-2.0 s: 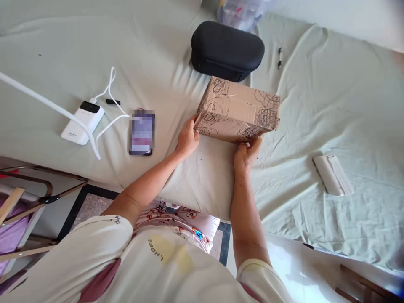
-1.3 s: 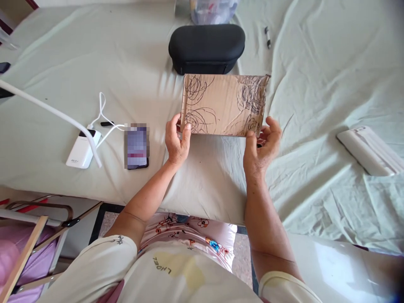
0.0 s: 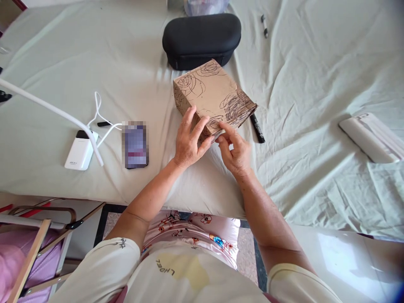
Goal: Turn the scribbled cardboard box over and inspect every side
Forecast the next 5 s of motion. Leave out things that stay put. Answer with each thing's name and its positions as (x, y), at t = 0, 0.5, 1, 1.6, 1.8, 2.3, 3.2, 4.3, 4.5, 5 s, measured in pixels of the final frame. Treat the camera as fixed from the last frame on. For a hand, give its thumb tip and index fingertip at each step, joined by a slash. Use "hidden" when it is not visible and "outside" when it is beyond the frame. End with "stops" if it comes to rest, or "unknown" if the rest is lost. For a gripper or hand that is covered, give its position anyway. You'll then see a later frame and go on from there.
scribbled cardboard box: (213, 98) (214, 97) (214, 99) (217, 98) (222, 100) (223, 104) (219, 102) (225, 108) stops
left hand: (211, 136)/(208, 117) (195, 130)/(205, 119) (195, 122)/(189, 109) (208, 135)/(209, 118) (204, 135)/(211, 121) (193, 129)/(204, 118) (191, 125)/(174, 102) (196, 128)/(187, 106) (202, 126)/(194, 108) (211, 133)/(217, 117)
right hand: (221, 138)/(218, 123) (236, 127)/(252, 109) (219, 135)/(226, 133) (210, 146)/(212, 129) (205, 149)/(205, 126) (230, 131)/(238, 111) (232, 136)/(238, 135) (263, 129)/(266, 117) (255, 131)/(260, 116) (222, 137)/(224, 119)

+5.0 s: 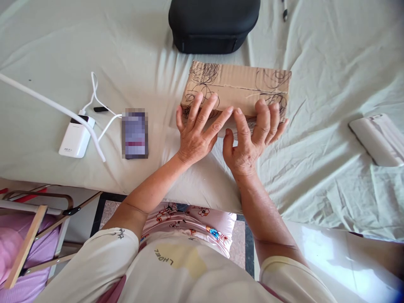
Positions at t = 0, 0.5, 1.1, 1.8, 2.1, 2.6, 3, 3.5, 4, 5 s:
scribbled cardboard box: (236, 95) (226, 93) (228, 86) (226, 83) (217, 74) (224, 77) (233, 82) (259, 88) (263, 83) (297, 109)
left hand: (218, 125)/(225, 108) (217, 123)/(212, 100) (226, 140)/(223, 103) (222, 131)/(216, 100) (210, 121)/(197, 90) (203, 111)/(192, 95) (196, 108)/(192, 104) (209, 118)/(207, 122) (216, 124)/(206, 97) (218, 126)/(225, 116)
right hand: (228, 130)/(233, 111) (261, 127)/(270, 109) (224, 143)/(222, 127) (255, 124)/(275, 99) (240, 124)/(246, 107) (250, 119)/(268, 101) (235, 124)/(250, 106) (244, 137)/(260, 123) (235, 131)/(237, 116) (218, 140)/(214, 121)

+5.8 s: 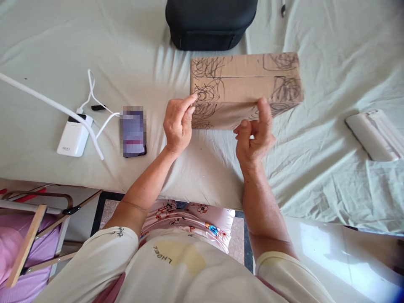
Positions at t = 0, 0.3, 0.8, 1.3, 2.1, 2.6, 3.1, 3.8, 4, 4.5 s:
scribbled cardboard box: (244, 89) (233, 87) (235, 82) (236, 82) (227, 96) (219, 89) (221, 87) (225, 90) (224, 89) (236, 93)
left hand: (192, 105)/(194, 97) (188, 103)/(190, 94) (196, 108)/(187, 99) (192, 112)/(186, 108) (200, 109)/(193, 92) (229, 139)/(221, 108) (214, 120)/(217, 112) (200, 113)/(201, 101) (220, 126)/(217, 111) (220, 133)/(224, 125)
right hand: (245, 123)/(256, 99) (265, 114)/(289, 91) (244, 121)/(258, 102) (238, 123)/(250, 111) (267, 120)/(251, 119) (231, 131)/(226, 128) (263, 115)/(259, 110) (228, 130)/(228, 122) (221, 131)/(222, 126) (245, 118)/(244, 114)

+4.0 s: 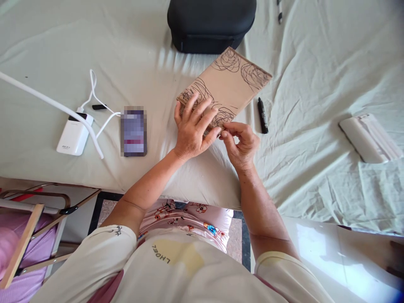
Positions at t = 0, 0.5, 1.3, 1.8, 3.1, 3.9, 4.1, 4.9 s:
scribbled cardboard box: (224, 91) (236, 95) (228, 95) (214, 91) (225, 91) (229, 89) (228, 90) (225, 84)
left hand: (220, 127)/(217, 112) (220, 133)/(224, 126) (194, 113)/(201, 112) (209, 120)/(206, 99) (192, 112)/(199, 105) (218, 127)/(221, 116) (214, 123)/(216, 110) (195, 115)/(191, 104)
right hand: (221, 132)/(221, 127) (244, 119)/(243, 115) (270, 110)/(272, 109) (229, 129)/(227, 132) (232, 125)/(232, 121) (228, 131)/(234, 114) (223, 130)/(231, 113) (228, 123)/(243, 104)

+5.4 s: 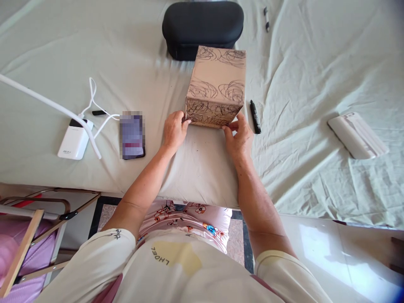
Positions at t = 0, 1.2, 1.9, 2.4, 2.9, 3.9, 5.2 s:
scribbled cardboard box: (217, 87) (219, 90) (218, 86) (212, 82) (218, 83) (222, 83) (208, 88)
left hand: (190, 118)/(184, 121) (192, 116)/(183, 101) (187, 113)/(184, 104) (189, 115)/(195, 106) (195, 117)/(206, 103) (194, 123)/(197, 98) (192, 118)/(197, 106)
right hand: (224, 126)/(232, 111) (232, 122)/(235, 119) (224, 125)/(248, 100) (216, 128)/(220, 124) (215, 127)/(235, 99) (230, 126)/(240, 100) (217, 127)/(241, 103)

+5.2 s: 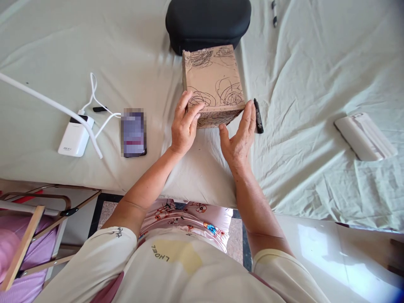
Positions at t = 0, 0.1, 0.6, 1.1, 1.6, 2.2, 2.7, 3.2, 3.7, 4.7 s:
scribbled cardboard box: (213, 85) (213, 85) (222, 85) (223, 88) (223, 87) (223, 86) (224, 85) (223, 86) (224, 87) (227, 85)
thick black marker: (258, 116) (258, 116) (258, 116) (258, 116) (258, 116) (258, 116) (258, 116) (258, 116) (282, 109) (224, 125)
left hand: (196, 116)/(201, 104) (196, 115)/(201, 103) (198, 116)/(207, 101) (197, 118)/(201, 98) (198, 117)/(200, 95) (202, 115)/(199, 98) (203, 115)/(200, 99) (204, 120)/(198, 98) (199, 119)/(192, 99) (194, 123)/(196, 103)
right hand: (221, 126)/(247, 101) (220, 127)/(246, 100) (197, 132)/(198, 111) (243, 119)/(248, 104) (235, 121)/(247, 104) (234, 122)/(246, 105) (237, 124)/(248, 107) (259, 126)/(273, 106) (256, 118)/(276, 106) (229, 136)/(228, 127)

